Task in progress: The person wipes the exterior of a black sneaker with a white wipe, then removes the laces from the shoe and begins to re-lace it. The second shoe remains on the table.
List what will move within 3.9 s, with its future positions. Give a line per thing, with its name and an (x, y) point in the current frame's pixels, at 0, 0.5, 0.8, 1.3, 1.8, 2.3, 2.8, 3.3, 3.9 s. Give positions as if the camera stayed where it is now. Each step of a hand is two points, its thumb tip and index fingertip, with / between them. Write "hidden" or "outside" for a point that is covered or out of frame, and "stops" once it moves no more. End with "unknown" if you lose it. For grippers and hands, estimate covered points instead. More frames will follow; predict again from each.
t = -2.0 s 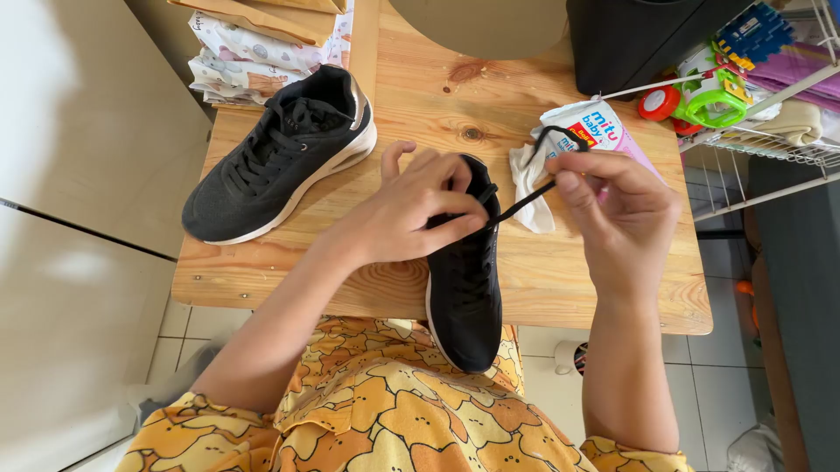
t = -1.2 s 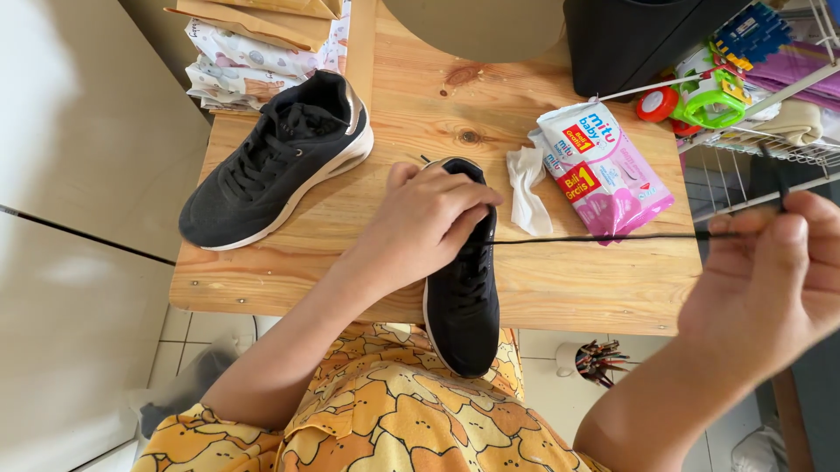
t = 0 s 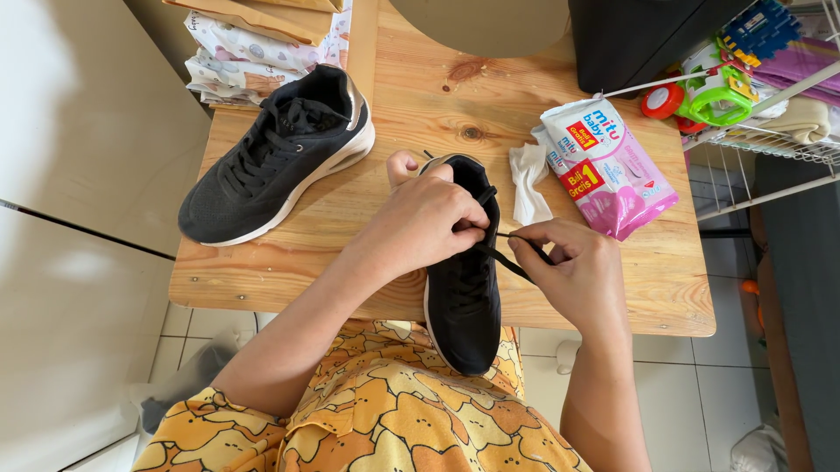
black shoelace: (514, 266) (511, 263) (508, 288) (409, 147) (462, 257) (462, 259) (465, 260) (464, 267) (465, 269)
left hand: (474, 237)/(479, 234) (474, 227)/(471, 232) (476, 227)/(471, 224) (285, 68)/(279, 65) (446, 176)/(450, 147) (468, 201)/(449, 189) (451, 230)/(436, 213) (453, 250)/(439, 223) (452, 251)/(435, 217)
right hand: (516, 241)/(522, 233) (498, 245)/(508, 208) (489, 217)/(490, 213) (502, 217)/(500, 217) (489, 220)/(488, 219) (487, 222)/(490, 222) (487, 229)/(489, 214) (477, 232)/(482, 214) (465, 236)/(463, 222)

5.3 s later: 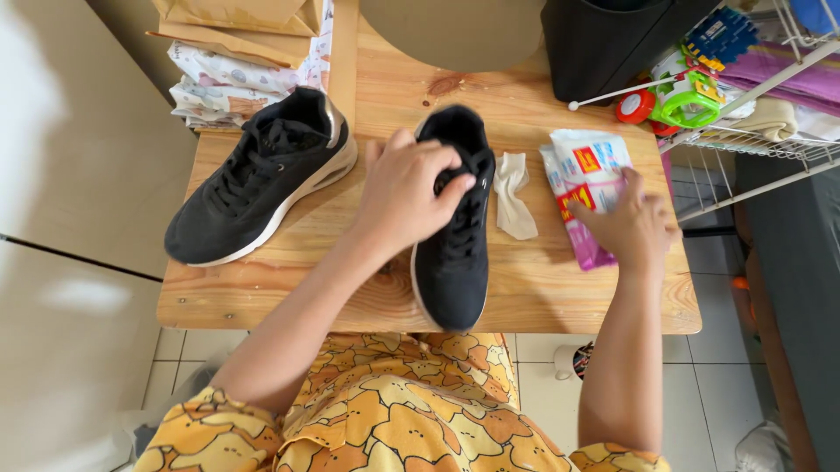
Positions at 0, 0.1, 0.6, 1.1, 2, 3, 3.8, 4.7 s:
black sneaker with white sole: (453, 226) (460, 200) (516, 123) (569, 157) (576, 163) (572, 166) (567, 170) (549, 180)
white wipe: (513, 197) (513, 197) (573, 185) (637, 172) (666, 151) (645, 160) (654, 155) (589, 194)
pink and white baby wipes pack: (591, 194) (611, 216) (682, 266) stops
black shoelace: (463, 223) (471, 196) (530, 116) (592, 142) (589, 161) (586, 160) (576, 161) (550, 177)
left hand: (468, 184)/(453, 177) (478, 158)/(463, 150) (545, 63)/(531, 57) (602, 118)/(589, 109) (601, 126)/(587, 119) (599, 131)/(585, 122) (592, 134)/(578, 127) (583, 144)/(583, 127)
right hand: (569, 212)/(632, 172) (585, 232)/(654, 201) (517, 222)/(521, 185) (580, 198)/(592, 190) (630, 187)/(637, 174) (600, 211)/(601, 196) (596, 212)/(597, 194) (552, 247)/(550, 221)

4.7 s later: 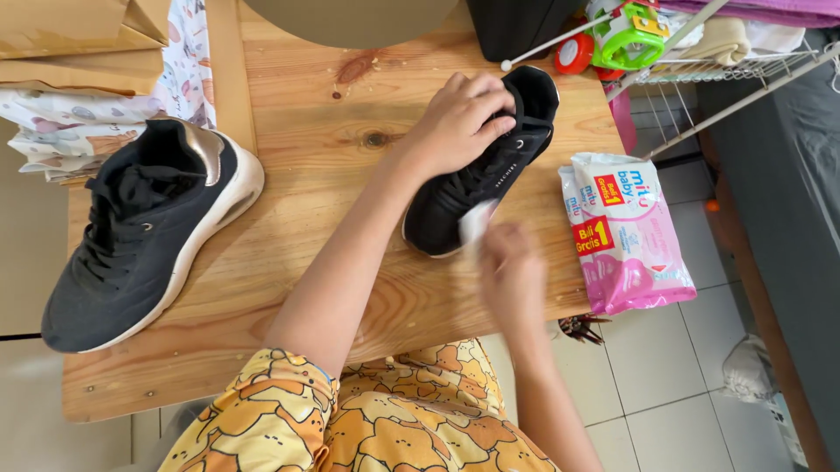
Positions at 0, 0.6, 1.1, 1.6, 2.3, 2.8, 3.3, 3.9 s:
black sneaker with white sole: (483, 168) (484, 153) (481, 164) (478, 149) (486, 182) (482, 162) (471, 164) (478, 168)
white wipe: (476, 226) (547, 211) (507, 206) (452, 241) (515, 192) (482, 187) (462, 190) (466, 219)
black shoelace: (483, 165) (486, 125) (493, 131) (477, 128) (499, 152) (490, 136) (490, 138) (499, 154)
left hand: (511, 123)/(508, 103) (482, 193)/(458, 84) (477, 190)/(471, 91) (474, 165)/(449, 82) (479, 153)/(477, 84) (470, 158)/(460, 140) (472, 151)/(457, 137) (469, 143)/(450, 135)
right hand: (497, 242)/(489, 215) (546, 231)/(543, 230) (515, 223)/(515, 226) (459, 258)/(457, 253) (521, 199)/(524, 181) (493, 199)/(492, 189) (471, 204)/(460, 189) (477, 232)/(461, 214)

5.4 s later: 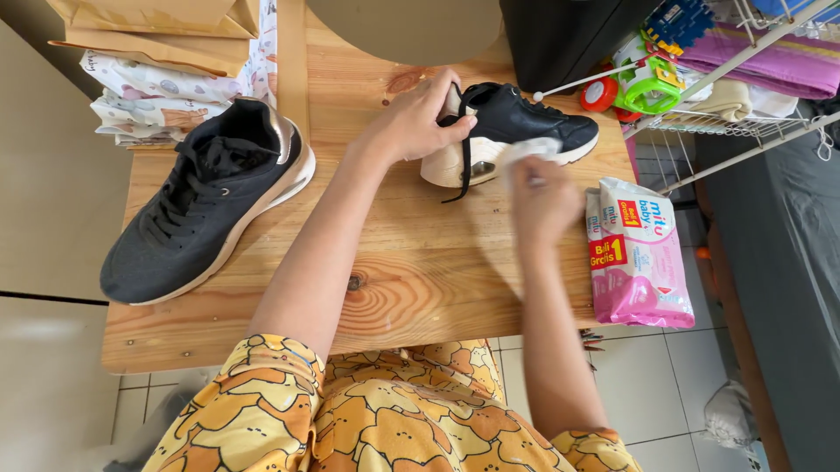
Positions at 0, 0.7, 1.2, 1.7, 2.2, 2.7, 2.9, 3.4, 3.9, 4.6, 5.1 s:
black sneaker with white sole: (509, 131) (509, 141) (523, 150) (562, 146) (553, 160) stops
black sneaker with white sole: (207, 203) (207, 203) (207, 203) (207, 203) (207, 203) (261, 192) (325, 220) (395, 214) (395, 217) (390, 224) (396, 221)
white wipe: (528, 157) (581, 163) (557, 195) (570, 190) (637, 216) (652, 240) (652, 240) (615, 221) (473, 200) (407, 221) (386, 218)
black shoelace: (535, 109) (541, 125) (548, 132) (583, 130) (571, 156) stops
left hand: (471, 123)/(451, 94) (472, 134)/(463, 100) (485, 109)/(497, 65) (535, 101)/(562, 55) (406, 108)/(422, 78) (286, 224)/(217, 143) (354, 241)/(276, 150) (408, 242)/(351, 158) (370, 189)/(376, 156) (395, 203)/(420, 183) (381, 201)/(419, 182)
right hand: (528, 160)/(532, 162) (577, 171)/(583, 171) (531, 227)/(572, 198) (536, 212)/(581, 201) (626, 245)/(649, 221) (519, 275)/(537, 239) (444, 274)/(454, 240) (603, 239)/(636, 213) (498, 219)/(500, 207) (430, 248)/(414, 226) (400, 244)/(385, 227)

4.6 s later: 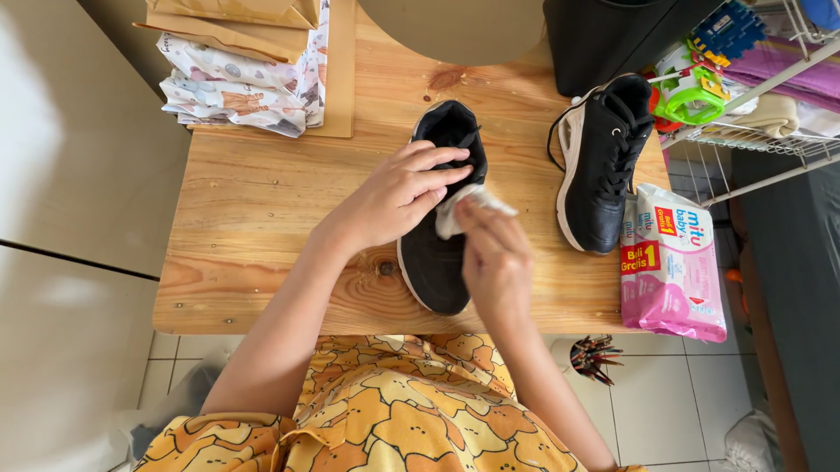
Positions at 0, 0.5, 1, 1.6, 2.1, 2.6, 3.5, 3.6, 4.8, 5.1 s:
black sneaker with white sole: (440, 212) (446, 210) (444, 210) (444, 214) (444, 208) (454, 195) (462, 200) (462, 204) (471, 192) (464, 199)
white wipe: (467, 207) (449, 202) (478, 210) (447, 189) (435, 188) (461, 211) (479, 217) (495, 225) (468, 209) (515, 193)
left hand: (445, 193)/(471, 175) (431, 190)/(471, 173) (432, 190)/(471, 166) (425, 176)/(468, 145) (423, 173)/(467, 143) (427, 182)/(453, 165) (423, 230)/(420, 211) (413, 230)/(417, 214) (421, 246)/(425, 231) (433, 243)/(432, 226)
right hand: (477, 238)/(464, 215) (448, 232)/(436, 214) (487, 239)/(476, 225) (451, 231)/(437, 201) (448, 239)/(432, 202) (476, 254)/(467, 223) (471, 230)/(477, 228) (490, 232)/(495, 230) (456, 237)/(465, 239) (511, 216)/(519, 220)

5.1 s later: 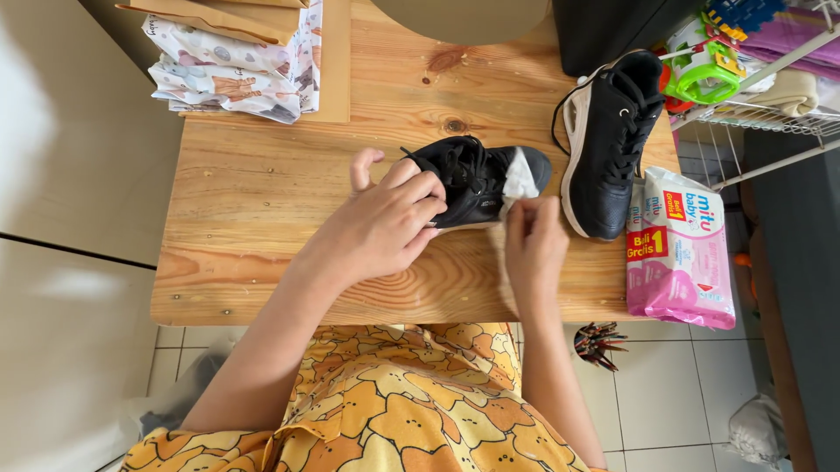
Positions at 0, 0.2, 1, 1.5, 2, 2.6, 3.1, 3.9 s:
black sneaker with white sole: (465, 186) (467, 184) (465, 174) (462, 170) (465, 170) (459, 181) (457, 184) (425, 190)
white wipe: (518, 180) (509, 173) (442, 181) (443, 174) (448, 182) (508, 163) (541, 172) (454, 225)
left hand: (433, 233)/(431, 215) (427, 234)/(427, 197) (418, 197)/(404, 160) (414, 187)/(400, 163) (413, 186)/(404, 164) (415, 195)/(406, 172) (399, 217)/(396, 197) (418, 240)/(416, 150)
right hand: (514, 204)/(522, 208) (507, 200)/(513, 193) (444, 213)/(447, 199) (442, 209)/(439, 195) (432, 220)/(430, 209) (503, 188)/(502, 181) (533, 189)/(532, 181) (458, 263)/(447, 248)

